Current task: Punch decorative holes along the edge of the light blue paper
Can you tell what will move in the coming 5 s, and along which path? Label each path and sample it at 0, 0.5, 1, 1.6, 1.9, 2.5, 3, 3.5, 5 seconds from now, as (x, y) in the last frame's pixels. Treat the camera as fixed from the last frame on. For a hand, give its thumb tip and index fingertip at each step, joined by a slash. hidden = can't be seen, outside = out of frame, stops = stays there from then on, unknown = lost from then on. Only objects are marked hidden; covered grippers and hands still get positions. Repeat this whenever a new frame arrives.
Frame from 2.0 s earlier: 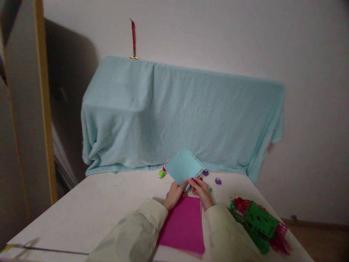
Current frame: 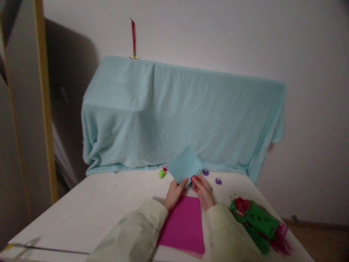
light blue paper: (186, 165) (188, 165) (189, 166) (186, 166) (185, 166) (184, 165) (186, 165) (186, 164) (184, 172)
red craft punch: (194, 180) (194, 180) (193, 181) (197, 179) (197, 179) (199, 188) (199, 186) stops
left hand: (186, 180)/(187, 187) (186, 180)/(186, 188) (186, 179)/(187, 189) (186, 179)/(187, 188) (187, 180)/(187, 187) (186, 178)/(186, 186) (187, 179)/(187, 188) (185, 178)/(175, 167) (189, 181)/(191, 187)

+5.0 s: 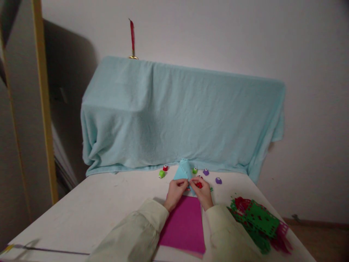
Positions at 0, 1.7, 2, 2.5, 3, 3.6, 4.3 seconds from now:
light blue paper: (184, 172) (188, 172) (189, 173) stops
red craft punch: (199, 185) hidden (208, 183) (206, 183) (200, 185) stops
left hand: (189, 181)/(191, 187) (189, 180)/(190, 182) (187, 179)/(188, 183) (189, 181)/(188, 179) (190, 182)/(190, 179) stops

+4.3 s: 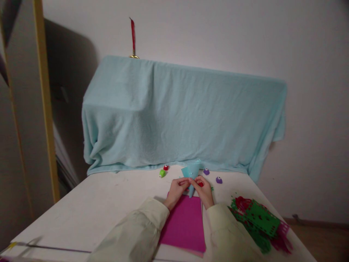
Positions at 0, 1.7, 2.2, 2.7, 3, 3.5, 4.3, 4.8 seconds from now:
light blue paper: (192, 172) (190, 171) (196, 172) (193, 171) (190, 172) (180, 165) (180, 167) (183, 166)
left hand: (191, 182)/(193, 180) (189, 180)/(194, 182) (184, 176)/(189, 186) (190, 179)/(197, 189) (192, 182)/(196, 184) (186, 178)/(185, 176) (186, 177)/(187, 183) (189, 179)/(188, 184)
right hand: (192, 181)/(194, 183) (193, 180)/(194, 183) (202, 177)/(201, 181) (203, 177)/(202, 181) (202, 178)/(202, 182) (199, 178)/(199, 175) (197, 176)/(196, 183) (203, 174)/(200, 188)

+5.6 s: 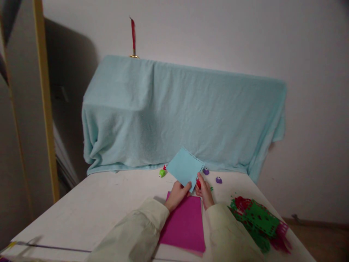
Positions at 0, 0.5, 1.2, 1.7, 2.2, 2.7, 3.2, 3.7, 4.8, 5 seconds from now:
light blue paper: (185, 168) (190, 168) (190, 169) (190, 169) (192, 169) (193, 170) (190, 168) stops
right hand: (199, 175)/(200, 189) (191, 180)/(193, 187) stops

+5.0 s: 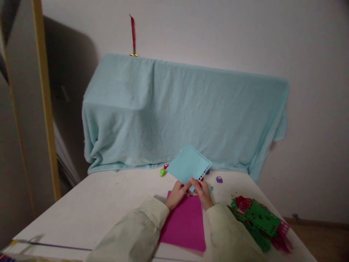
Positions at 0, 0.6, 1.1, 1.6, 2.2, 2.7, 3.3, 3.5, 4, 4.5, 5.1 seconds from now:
light blue paper: (189, 165) (188, 165) (187, 164) (185, 164) (181, 162) (182, 162) (183, 162) (183, 162) (180, 162) stops
left hand: (192, 181)/(195, 184) (191, 180)/(195, 183) (189, 179)/(192, 181) (187, 178)/(189, 183) (184, 175)/(186, 182) (185, 176)/(186, 186) stops
right hand: (193, 180)/(195, 188) (191, 180)/(192, 189) (191, 180)/(194, 189) (193, 179)/(196, 189) (202, 174)/(202, 186) (201, 175)/(194, 181) (200, 175)/(193, 179) (201, 175)/(194, 180) (195, 178)/(192, 188) (196, 179)/(197, 187) (197, 178)/(198, 187)

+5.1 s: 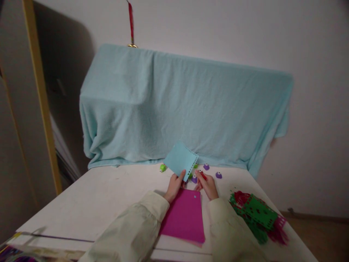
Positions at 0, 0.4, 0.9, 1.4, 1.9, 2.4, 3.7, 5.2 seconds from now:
light blue paper: (181, 160) (181, 160) (181, 160) (183, 160) (185, 159) (185, 159) (187, 169) (187, 170)
left hand: (185, 171)/(186, 182) (184, 172)/(185, 182) (184, 172)/(185, 182) (185, 172)/(186, 181) (187, 173)/(188, 182) (187, 172)/(188, 181) (189, 176)/(193, 175) (186, 175)/(189, 171)
right hand: (197, 173)/(198, 182) (198, 173)/(199, 181) (197, 174)/(198, 183) (194, 173)/(192, 179) stops

